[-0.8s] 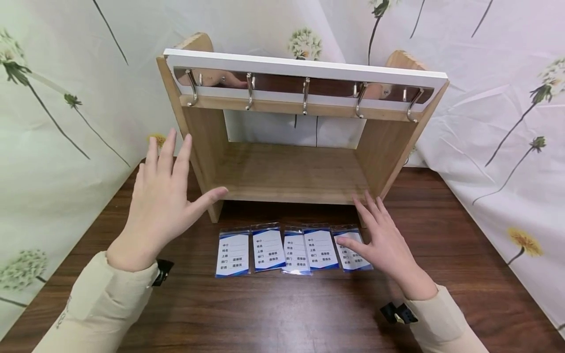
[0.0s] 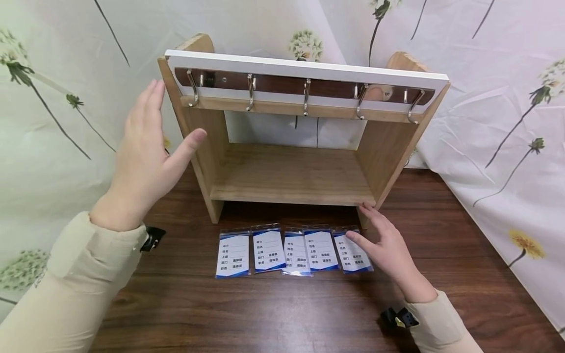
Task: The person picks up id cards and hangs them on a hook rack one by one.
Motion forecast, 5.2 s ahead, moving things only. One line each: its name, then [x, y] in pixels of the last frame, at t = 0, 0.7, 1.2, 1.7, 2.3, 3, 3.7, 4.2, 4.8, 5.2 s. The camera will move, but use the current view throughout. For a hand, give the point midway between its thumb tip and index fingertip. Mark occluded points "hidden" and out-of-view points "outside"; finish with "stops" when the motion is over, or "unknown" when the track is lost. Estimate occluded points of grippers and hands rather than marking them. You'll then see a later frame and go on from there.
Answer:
blue and white ID card in clear sleeve: [352, 252] [352, 252] [352, 252] [352, 252] [351, 250] [352, 256] [354, 257] [353, 253] [352, 243] [355, 239]
left hand: [172, 105] [162, 60] [170, 49] [181, 53] stops
right hand: [342, 220] [345, 226] [345, 232] [344, 230] [341, 237] [342, 244] [347, 240] [349, 233] [350, 228] [353, 222]

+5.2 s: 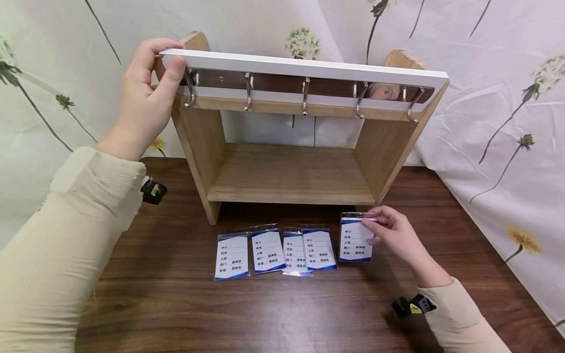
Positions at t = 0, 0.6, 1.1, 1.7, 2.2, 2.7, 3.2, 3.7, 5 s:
blue and white ID card in clear sleeve: [356, 238] [361, 224] [367, 214] [372, 202] [375, 194] [381, 182] [388, 169] [396, 156] [396, 149]
right hand: [352, 221] [359, 207] [366, 195] [371, 184] [375, 177] [383, 162] [391, 148] [404, 134] [404, 120]

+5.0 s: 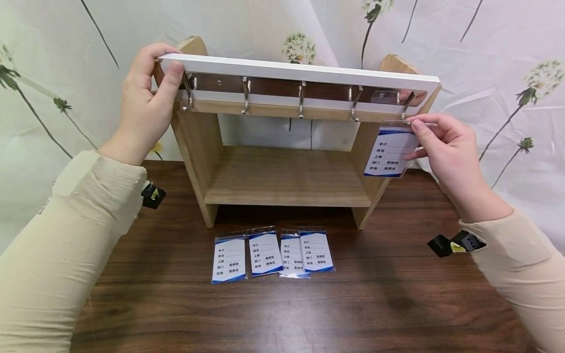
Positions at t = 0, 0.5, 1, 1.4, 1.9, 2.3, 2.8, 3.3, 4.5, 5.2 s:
right hand: [398, 123] [398, 122] [399, 121] [399, 121] [398, 121] [396, 121] [395, 117] [395, 118] [390, 145] [377, 166]

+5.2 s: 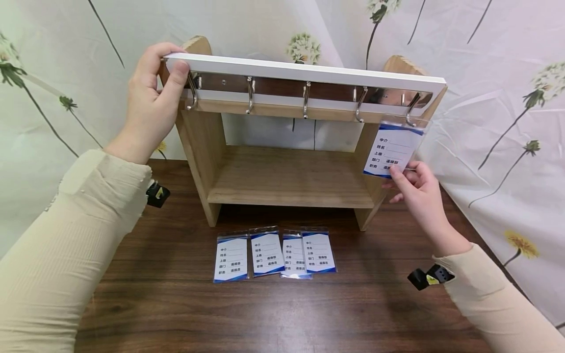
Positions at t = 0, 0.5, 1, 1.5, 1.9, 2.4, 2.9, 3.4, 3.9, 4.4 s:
right hand: [381, 168] [370, 181] [361, 191] [347, 204] [335, 215] [326, 224] [319, 229] [313, 231] [311, 235] [310, 239]

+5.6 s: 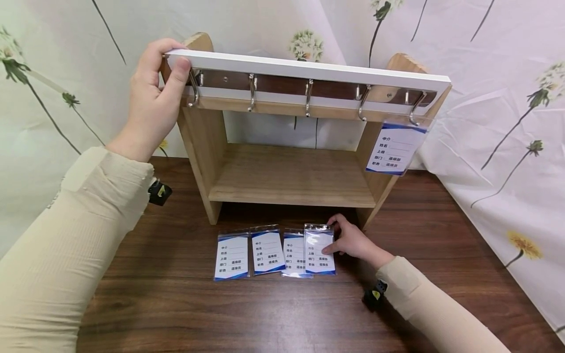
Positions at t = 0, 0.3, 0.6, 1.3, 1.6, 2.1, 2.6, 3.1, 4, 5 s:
blue and white ID card in clear sleeve: [320, 250] [321, 251] [323, 251] [327, 250] [328, 245] [335, 237] [337, 224] [340, 212] [344, 194] [348, 171]
right hand: [314, 238] [317, 237] [320, 236] [326, 233] [323, 229] [326, 220] [330, 208] [334, 196] [340, 176] [350, 150]

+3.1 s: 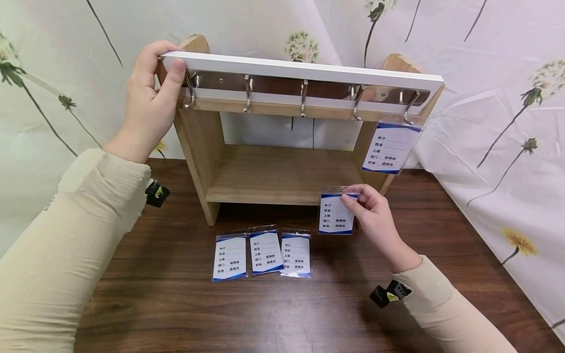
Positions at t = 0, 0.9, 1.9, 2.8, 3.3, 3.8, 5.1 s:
blue and white ID card in clear sleeve: [337, 212] [340, 194] [344, 171] [348, 151] stops
right hand: [331, 196] [336, 175] [346, 150] [354, 124] [353, 120] [351, 118] [348, 116]

